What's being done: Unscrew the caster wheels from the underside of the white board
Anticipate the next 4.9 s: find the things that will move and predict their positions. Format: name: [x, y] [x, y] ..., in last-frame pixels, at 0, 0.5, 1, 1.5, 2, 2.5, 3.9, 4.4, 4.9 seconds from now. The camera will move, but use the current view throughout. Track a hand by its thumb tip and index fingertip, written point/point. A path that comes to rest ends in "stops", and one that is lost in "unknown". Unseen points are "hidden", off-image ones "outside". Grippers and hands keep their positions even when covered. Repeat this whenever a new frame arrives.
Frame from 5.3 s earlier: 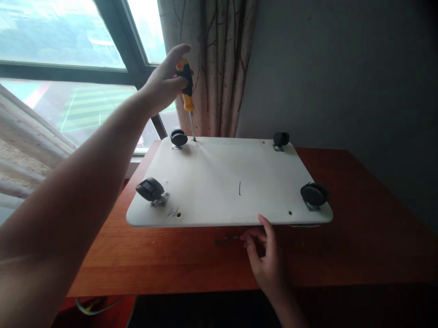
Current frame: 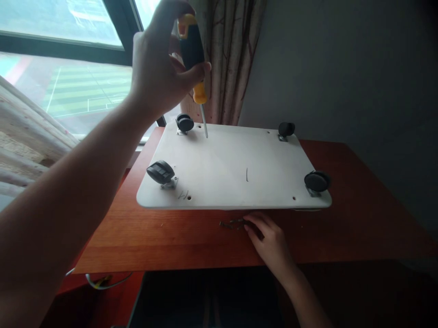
yellow and black screwdriver: [196, 75] [214, 90] [301, 110] [307, 98] [300, 98] [299, 98] [291, 97] stops
left hand: [205, 69]/[192, 19] [226, 90]/[219, 44] [278, 130]/[312, 68] [238, 185]/[241, 178] [233, 206]/[244, 199] [222, 218]/[231, 208] [213, 211]/[226, 203] [211, 212]/[226, 203] [209, 213]/[225, 204]
right hand: [249, 225]/[243, 220] [255, 228]/[247, 221] [279, 123]/[292, 87] [320, 75]/[322, 73] [311, 78]/[315, 75] [305, 83]/[310, 75] [285, 84]/[289, 73] [289, 86]/[285, 73] [290, 72]/[295, 79]

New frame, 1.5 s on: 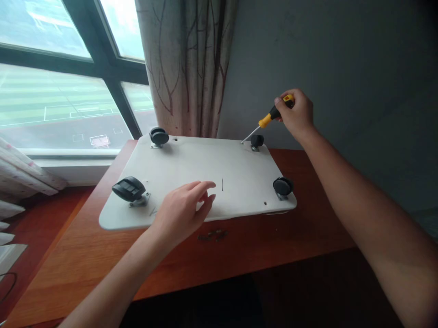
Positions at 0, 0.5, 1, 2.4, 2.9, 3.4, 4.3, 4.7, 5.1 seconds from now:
yellow and black screwdriver: [270, 117] [265, 116] [264, 116] [258, 115] [257, 115] [256, 116] [259, 116] [260, 116] [256, 115]
left hand: [212, 198]/[216, 190] [208, 219]/[218, 211] [198, 233]/[207, 221] [187, 227]/[202, 217] [186, 227]/[202, 217] [183, 229]/[202, 217] [185, 229]/[202, 217] stops
right hand: [276, 100]/[278, 98] [271, 101]/[275, 99] [267, 104]/[270, 99] [251, 105]/[254, 96] [255, 107]/[251, 96] [254, 95]/[260, 101] [254, 99]/[266, 89] [258, 107]/[259, 91] [253, 97]/[253, 96]

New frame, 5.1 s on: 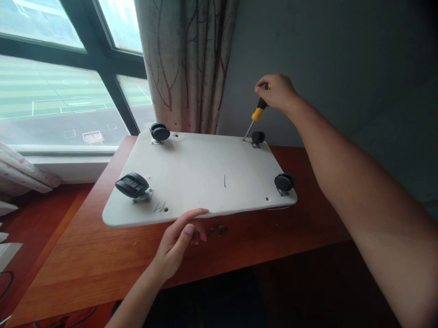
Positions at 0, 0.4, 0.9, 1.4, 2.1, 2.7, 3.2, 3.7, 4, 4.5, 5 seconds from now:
left hand: [191, 224]/[206, 212] [191, 224]/[206, 212] [193, 224]/[206, 213] [197, 224]/[206, 213] stops
right hand: [256, 92]/[255, 91] [257, 91]/[266, 90] [258, 101]/[260, 93] [263, 93]/[271, 92] [265, 93]/[268, 95] unknown

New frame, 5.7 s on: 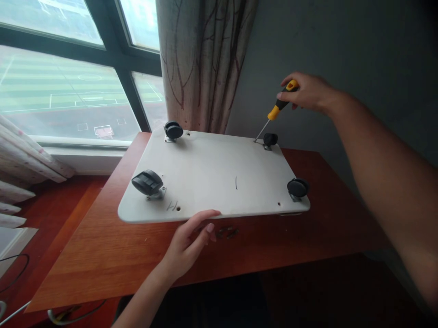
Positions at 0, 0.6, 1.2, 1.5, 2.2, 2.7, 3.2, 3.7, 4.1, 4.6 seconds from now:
yellow and black screwdriver: [276, 110] [278, 112] [284, 108] [295, 118] hidden hidden hidden [293, 256] [293, 256] hidden
dark metal screw: [255, 140] [255, 140] [255, 140] [255, 140] [255, 140] [255, 140] [251, 153] [234, 238] stops
right hand: [277, 97]/[281, 87] [282, 98]/[281, 89] [284, 96]/[288, 76] [280, 109]/[270, 99] [254, 139]/[254, 137] [261, 139]/[254, 138] [261, 153]/[256, 157] [241, 243]/[235, 247] [234, 239]/[230, 242] [261, 237]/[249, 233]

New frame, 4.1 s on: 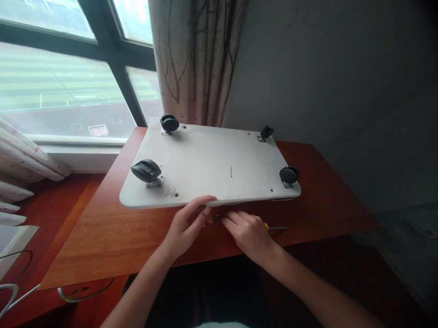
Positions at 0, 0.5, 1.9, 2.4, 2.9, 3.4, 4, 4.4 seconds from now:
yellow and black screwdriver: [267, 227] hidden [301, 218] [295, 205] [338, 208] [268, 231] [251, 219] [250, 219]
left hand: [209, 210]/[215, 200] [209, 212]/[214, 200] [209, 211]/[213, 199] [209, 210]/[213, 199] [214, 221]/[222, 211] [229, 226]/[239, 220] [202, 226]/[214, 221] [139, 226]/[146, 219]
right hand: [229, 224]/[225, 227] [253, 219]/[242, 216] [303, 226]/[306, 218] [292, 211]/[298, 204] [329, 225]/[325, 212] [283, 237]/[275, 227] [267, 223]/[258, 214] [279, 222]/[274, 208]

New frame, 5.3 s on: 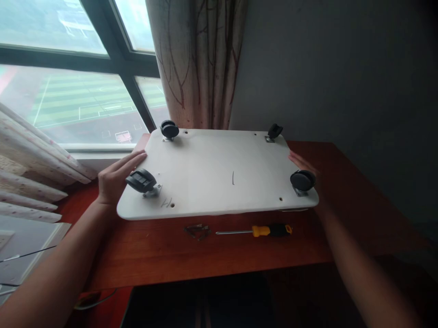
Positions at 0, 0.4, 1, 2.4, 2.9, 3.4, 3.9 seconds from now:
white board with caster wheels: [218, 173] [220, 165] [221, 155] [215, 160] stops
white scalloped rail: hidden hidden [224, 194] [222, 191] [222, 188] [221, 182] [222, 177]

